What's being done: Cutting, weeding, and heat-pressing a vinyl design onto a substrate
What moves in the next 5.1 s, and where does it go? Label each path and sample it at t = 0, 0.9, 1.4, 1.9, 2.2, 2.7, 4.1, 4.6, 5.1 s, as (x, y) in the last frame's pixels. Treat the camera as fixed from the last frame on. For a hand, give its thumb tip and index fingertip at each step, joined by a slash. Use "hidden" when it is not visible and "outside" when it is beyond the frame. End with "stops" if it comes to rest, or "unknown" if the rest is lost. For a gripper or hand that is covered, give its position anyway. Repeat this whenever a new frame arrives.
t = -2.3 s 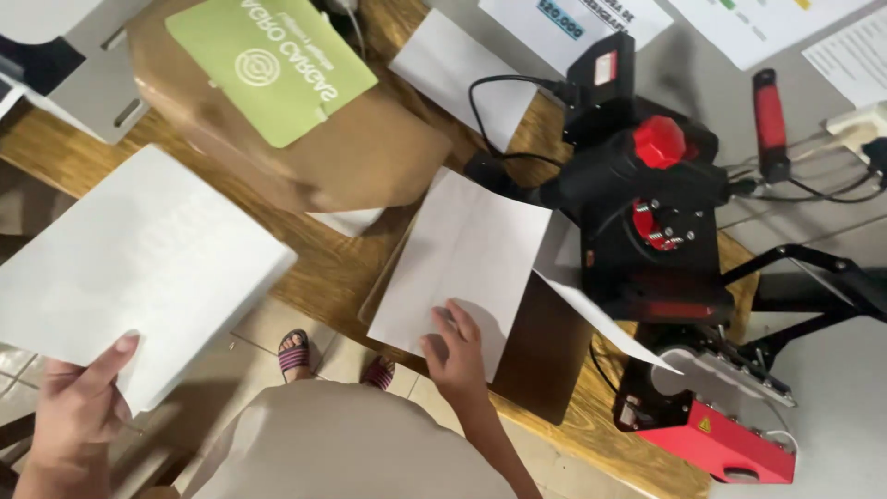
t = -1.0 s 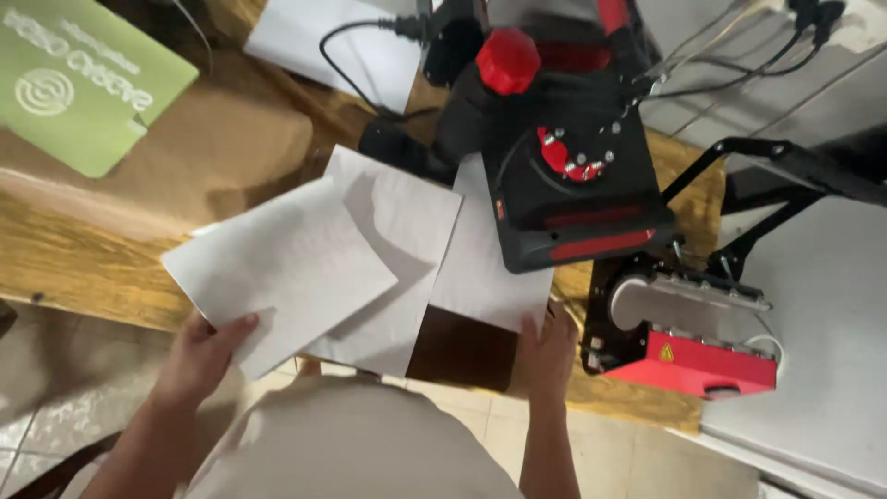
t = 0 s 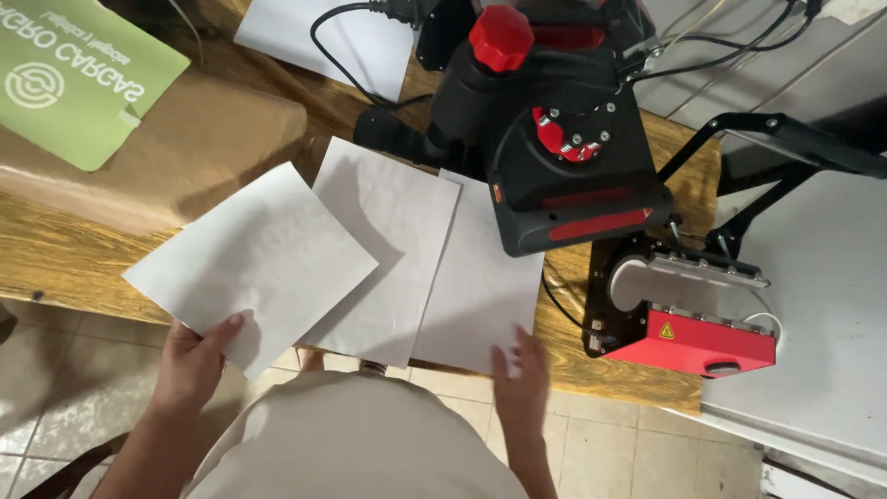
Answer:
white transfer sheet with faint lettering: (254, 265) (248, 268) (252, 260) (253, 262) (252, 264) (324, 245) (415, 254) stops
plain white paper sheet: (480, 284) (480, 277) (471, 275) (471, 278) (471, 278) (492, 269) stops
left hand: (238, 316)/(233, 298) (238, 318)/(218, 304) (246, 311)/(225, 294) (245, 312)/(226, 298) (246, 314)/(224, 298) (288, 291)/(283, 285) (397, 301)/(404, 257) (369, 290)/(362, 248) (362, 290)/(358, 254)
right hand: (492, 348)/(512, 325) (415, 283)/(431, 261) (470, 374)/(524, 331) (477, 372)/(525, 338) (478, 374)/(524, 340) (494, 320)/(497, 292) (449, 286)/(459, 267) (455, 292)/(483, 270) (459, 293)/(484, 270)

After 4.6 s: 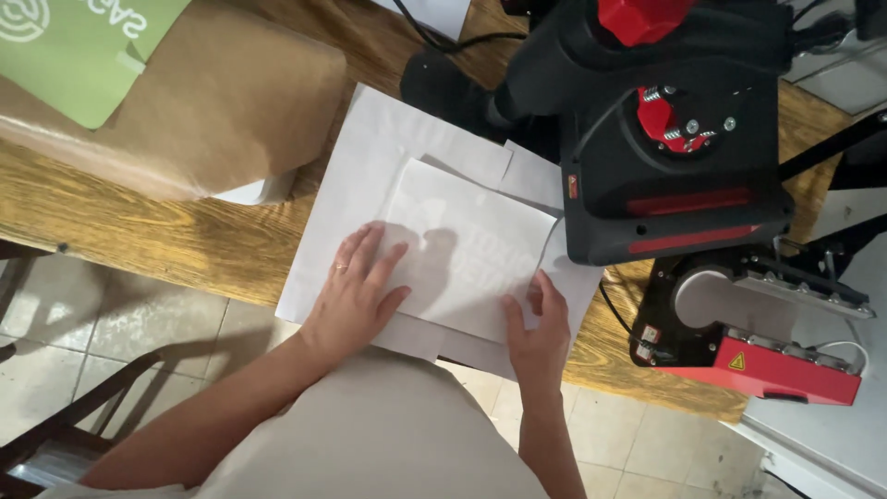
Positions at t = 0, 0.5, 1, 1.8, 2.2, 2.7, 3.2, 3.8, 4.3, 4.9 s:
left hand: (410, 289)/(407, 243) (402, 289)/(402, 250) (452, 266)/(463, 214) (442, 310)/(456, 237) (442, 310)/(458, 237) (441, 309)/(447, 245) (440, 308)/(454, 238) (439, 308)/(452, 240) (439, 308)/(450, 241) (432, 301)/(423, 242)
right hand: (506, 299)/(541, 275) (510, 299)/(543, 275) (488, 256)/(502, 228) (461, 240)/(510, 201) (462, 238)/(506, 201) (418, 204)/(398, 175) (414, 171)/(410, 158) (407, 169)/(411, 163) (410, 177)/(409, 168) (397, 217)/(406, 179)

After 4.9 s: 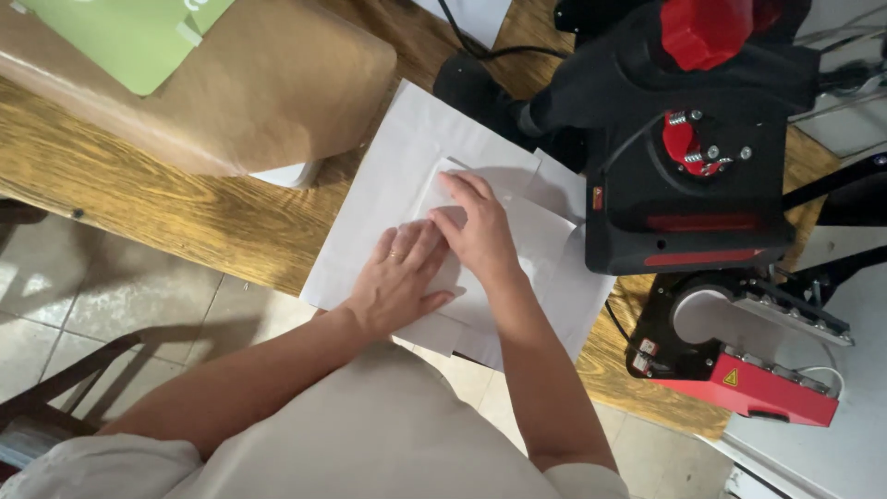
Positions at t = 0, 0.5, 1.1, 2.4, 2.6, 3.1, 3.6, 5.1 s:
left hand: (453, 297)/(451, 239) (452, 295)/(449, 243) (414, 283)/(432, 245) (406, 282)/(427, 235) (404, 284)/(424, 236) (399, 283)/(418, 235) stops
right hand: (429, 212)/(442, 176) (424, 213)/(448, 172) (431, 217)/(444, 194) (444, 253)/(450, 223) (457, 294)/(469, 264) (518, 314)/(541, 298) (530, 306)/(553, 296) (531, 314)/(550, 318)

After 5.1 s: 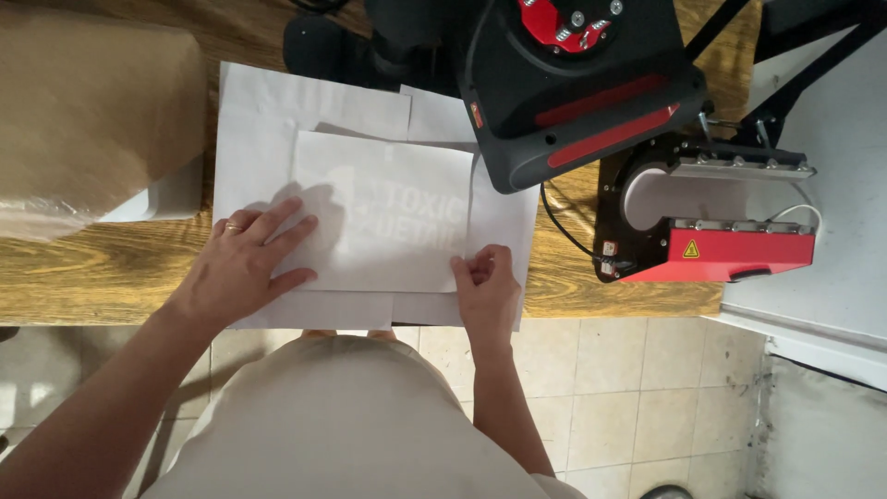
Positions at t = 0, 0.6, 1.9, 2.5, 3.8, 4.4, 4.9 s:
left hand: (308, 270)/(315, 222) (306, 271)/(315, 220) (314, 271)/(316, 219) (322, 234)/(324, 177) (426, 213)/(452, 179) (435, 215)/(461, 170) outside
right hand: (456, 259)/(478, 256) (458, 259)/(465, 256) (457, 257)/(456, 222) (433, 242)/(454, 204) (432, 242)/(450, 203) (431, 244)/(448, 203) (409, 247)/(420, 207)

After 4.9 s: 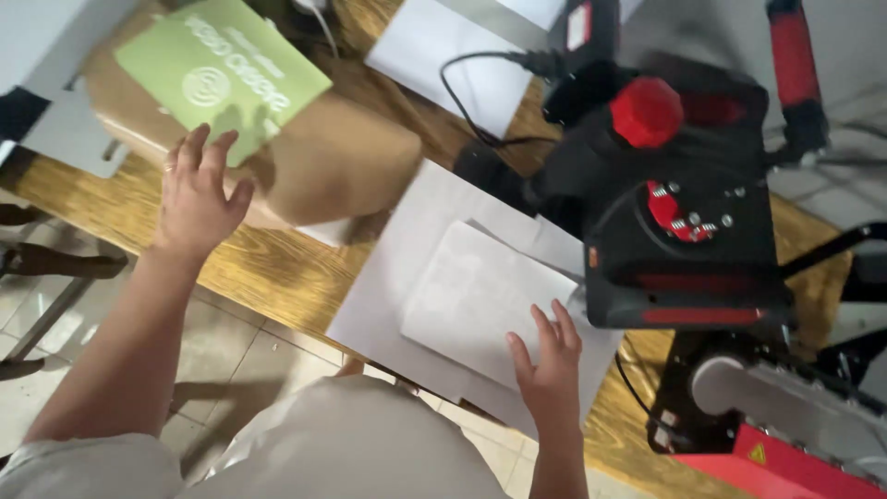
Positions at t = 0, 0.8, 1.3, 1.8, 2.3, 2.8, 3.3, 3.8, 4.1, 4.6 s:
green Agro Cargas printed sheet: (222, 76) (146, 88) (98, 131) (189, 57) (218, 80) stops
brown protective sheet: (284, 152) (298, 143) (297, 123) (396, 253) (419, 273) (422, 358) (484, 363) (481, 364) (485, 362) outside
left hand: (247, 183)/(239, 131) (107, 185)/(116, 164) (93, 237)/(89, 217) (196, 150)/(195, 138) (296, 290)/(283, 242) (307, 367)/(286, 283) (355, 325)/(348, 279) (344, 338)/(343, 299) (352, 338)/(346, 291) (358, 338)/(350, 291)
right hand: (510, 340)/(528, 311) (366, 166)/(411, 131) (418, 96)/(420, 84) (496, 372)/(522, 353) (518, 398)/(541, 376) (553, 422)/(566, 393) (576, 440)/(595, 419) (575, 440)/(590, 419) (602, 425)/(610, 426) (638, 316)/(663, 280)

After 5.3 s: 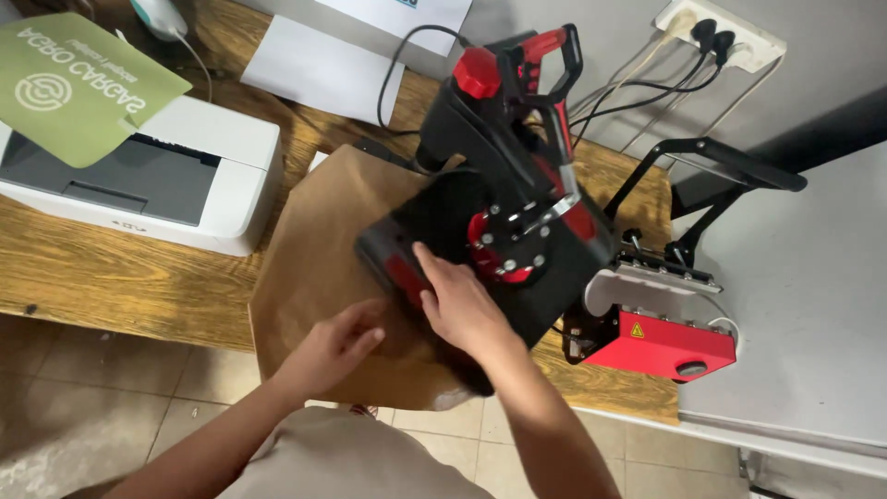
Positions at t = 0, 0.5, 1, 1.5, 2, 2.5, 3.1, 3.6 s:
black and red swing-away heat press: (502, 236) (427, 249) (419, 249) (411, 251) (409, 253) (409, 250) (406, 240) (400, 241)
left hand: (379, 337)/(379, 303) (333, 250)/(312, 205) (321, 241)/(305, 196) (318, 244)/(302, 199) (318, 248)/(303, 203) (320, 248)/(305, 205) (323, 247)/(309, 206) (237, 194)/(218, 161)
right hand: (428, 293)/(417, 243) (511, 81)/(526, 28) (519, 46)/(521, 12) (500, 244)/(527, 201) (461, 365)/(451, 344) (398, 419)/(438, 399) (369, 362)/(402, 349) (424, 341)/(430, 309)

